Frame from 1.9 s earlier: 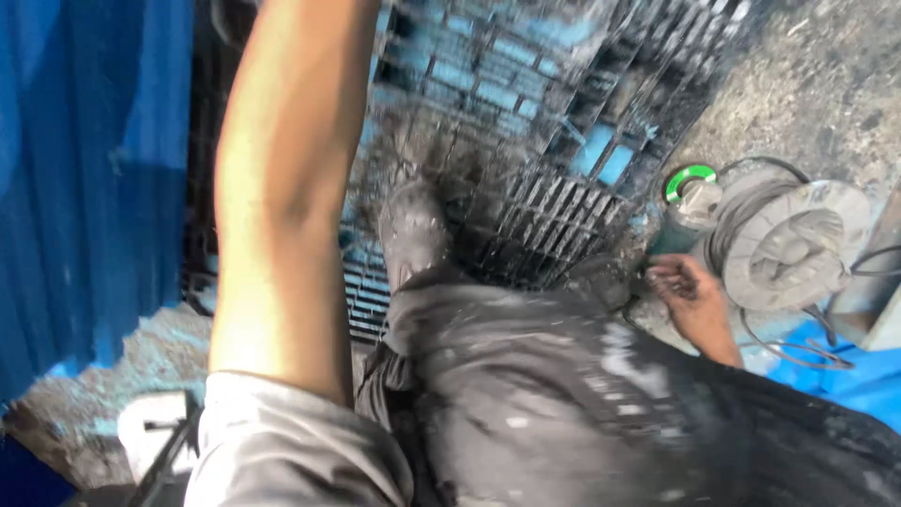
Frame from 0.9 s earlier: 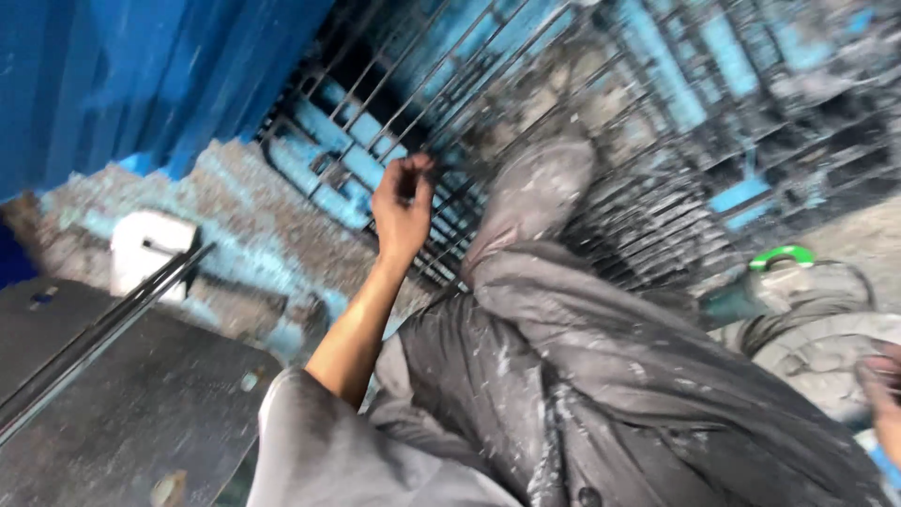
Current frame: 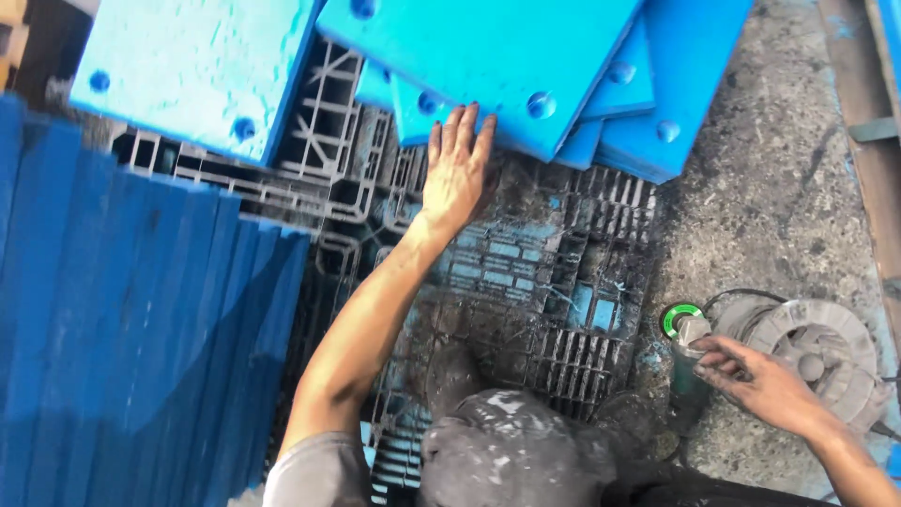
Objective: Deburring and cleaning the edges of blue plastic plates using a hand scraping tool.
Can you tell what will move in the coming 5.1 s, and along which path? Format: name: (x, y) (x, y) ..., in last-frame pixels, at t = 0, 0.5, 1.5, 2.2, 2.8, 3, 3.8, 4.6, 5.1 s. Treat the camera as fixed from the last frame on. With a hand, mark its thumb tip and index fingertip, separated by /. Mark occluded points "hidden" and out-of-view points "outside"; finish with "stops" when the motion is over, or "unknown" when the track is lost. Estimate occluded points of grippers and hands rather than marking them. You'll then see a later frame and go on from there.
grey hand deburring tool: hidden hidden hidden (751, 122) (751, 122) (751, 122) (672, 184) (762, 216) (813, 261)
blue plastic plate with corner holes: (486, 49) (482, 9) (501, 52) (486, 85) (480, 107) (509, 134) (442, 155) (554, 138) (627, 191)
blue plastic plate with corner holes: (612, 77) (612, 77) (612, 77) (678, 120) (790, 155) (790, 155) hidden (599, 306) (844, 399)
left hand: (485, 166)/(488, 117) (529, 129)/(547, 109) (598, 221)/(604, 176) (579, 232)/(597, 192) (584, 227)/(606, 181) (606, 244)/(633, 191) (310, 126)/(282, 131) (517, 309)/(481, 290) (552, 224)/(528, 200)
right hand: (702, 372)/(697, 343) (674, 383)/(664, 355) (741, 289)/(731, 277) (651, 178)/(671, 141) (624, 210)/(627, 194) (669, 156)/(708, 121) (650, 203)/(644, 192) (770, 220)/(762, 204) (813, 260)/(776, 258)

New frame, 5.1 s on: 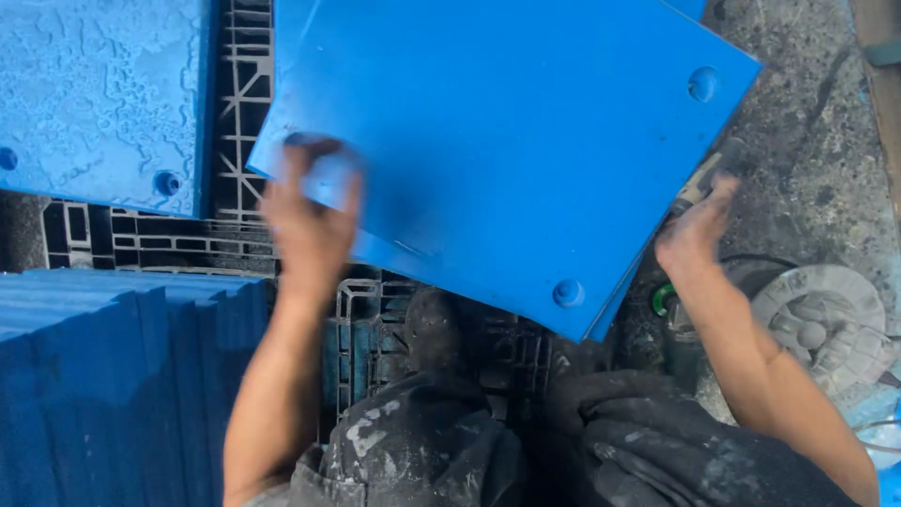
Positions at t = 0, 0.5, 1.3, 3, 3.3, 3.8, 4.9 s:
grey hand deburring tool: (701, 180) (709, 234) (683, 288) hidden hidden (711, 39) (584, 4)
blue plastic plate with corner holes: (507, 127) (510, 184) (484, 265) (426, 281) (434, 269) (377, 199) (356, 222)
blue plastic plate with corner holes: (608, 313) (427, 321) (578, 128) (458, 112) (441, 94) (459, 102) (474, 122)
blue plastic plate with corner holes: (604, 43) (604, 43) (604, 43) hidden (562, 76) (580, 60) (539, 38)
left hand: (354, 167)/(337, 147) (284, 238)/(315, 267) (316, 378)/(327, 390) (216, 182)/(208, 203) (247, 175)/(241, 192) (554, 190)/(542, 164) (508, 209)/(520, 182)
right hand: (727, 180)/(693, 181) (719, 231)/(688, 224) (700, 292)/(677, 289) unknown

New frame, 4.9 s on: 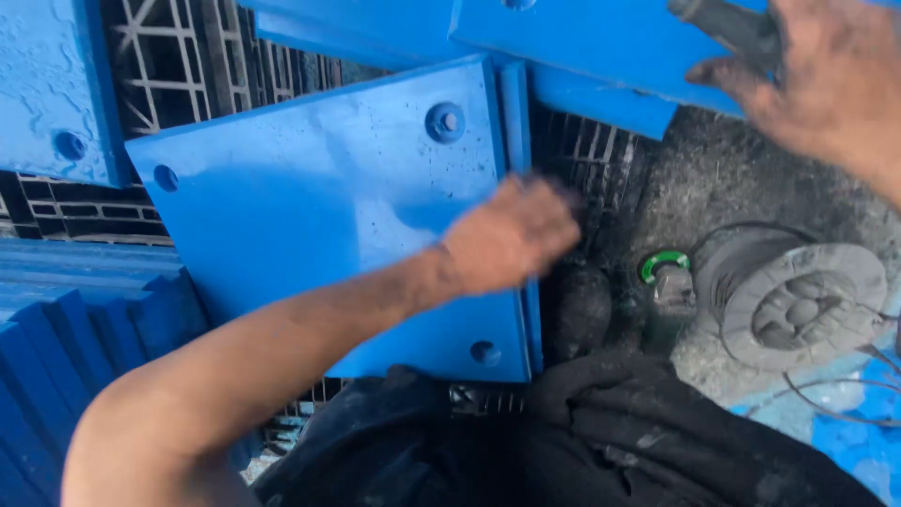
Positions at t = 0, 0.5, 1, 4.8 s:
blue plastic plate with corner holes: (345, 225) (327, 250) stops
blue plastic plate with corner holes: (515, 141) (507, 187) stops
blue plastic plate with corner holes: (633, 35) (647, 48) (667, 60) outside
left hand: (535, 252)/(556, 225) (433, 46)/(407, 45) (438, 49)/(413, 50) outside

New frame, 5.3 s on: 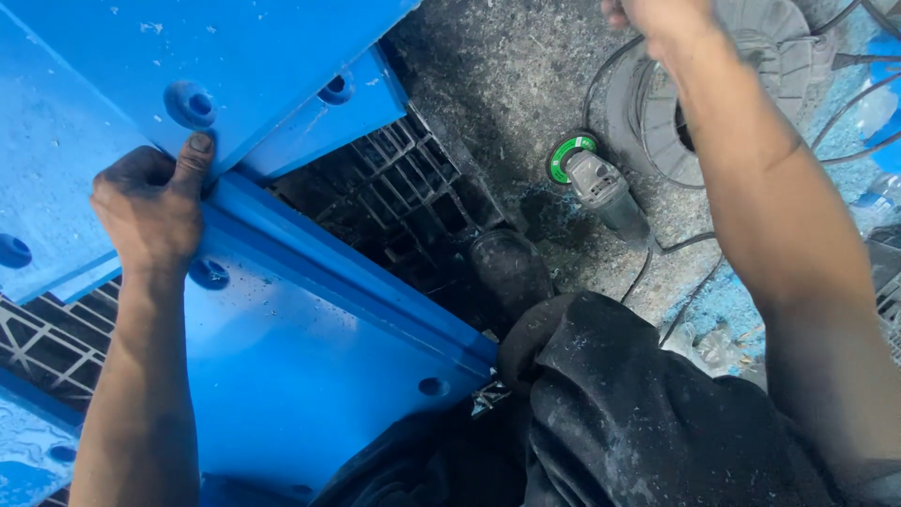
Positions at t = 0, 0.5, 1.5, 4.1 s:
grey hand deburring tool: hidden (463, 69) outside hidden
blue plastic plate with corner holes: (282, 373) (282, 373) (297, 349) (311, 355)
blue plastic plate with corner holes: (359, 275) (359, 275) (400, 276) (479, 343)
blue plastic plate with corner holes: (239, 49) (216, 38) outside outside
left hand: (203, 146)/(188, 178) (213, 125)/(193, 161) (283, 162)/(242, 149) (502, 54)/outside

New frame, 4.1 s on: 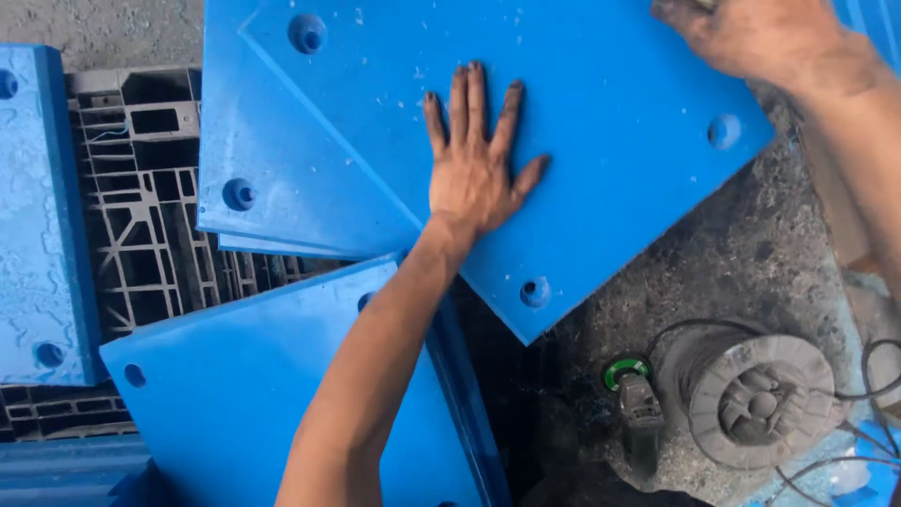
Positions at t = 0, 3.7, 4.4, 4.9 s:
blue plastic plate with corner holes: (289, 401) (289, 401) (342, 360) (309, 332)
blue plastic plate with corner holes: (521, 113) (438, 222) stops
left hand: (553, 177)/(537, 108) (354, 285)/(348, 282) (169, 210)/(169, 216) (131, 227)/(117, 217)

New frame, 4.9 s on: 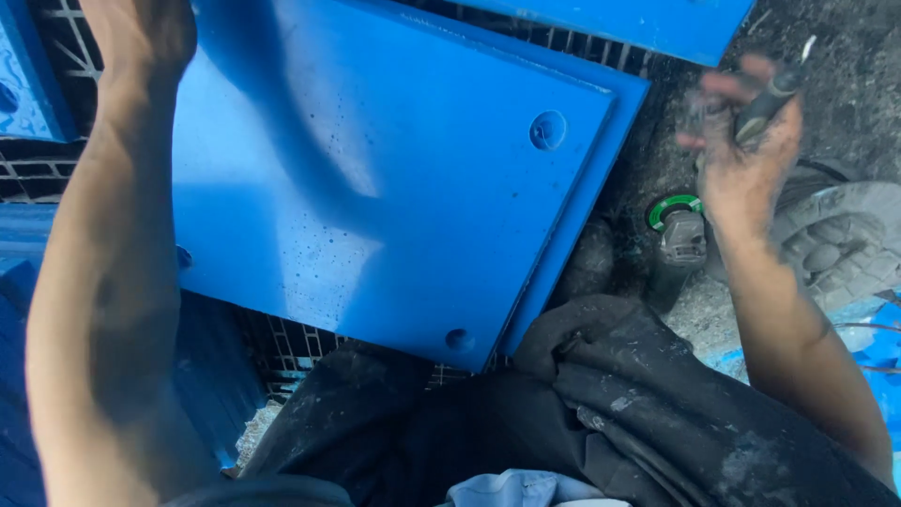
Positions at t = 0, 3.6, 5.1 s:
grey hand deburring tool: (769, 101) (544, 275) hidden
blue plastic plate with corner holes: (373, 176) (361, 155) (356, 151)
left hand: (181, 3)/outside (498, 200)/(498, 129) (501, 271)/(499, 184)
right hand: (694, 116)/(732, 71) (545, 289)/(545, 259) (550, 256)/(552, 243)

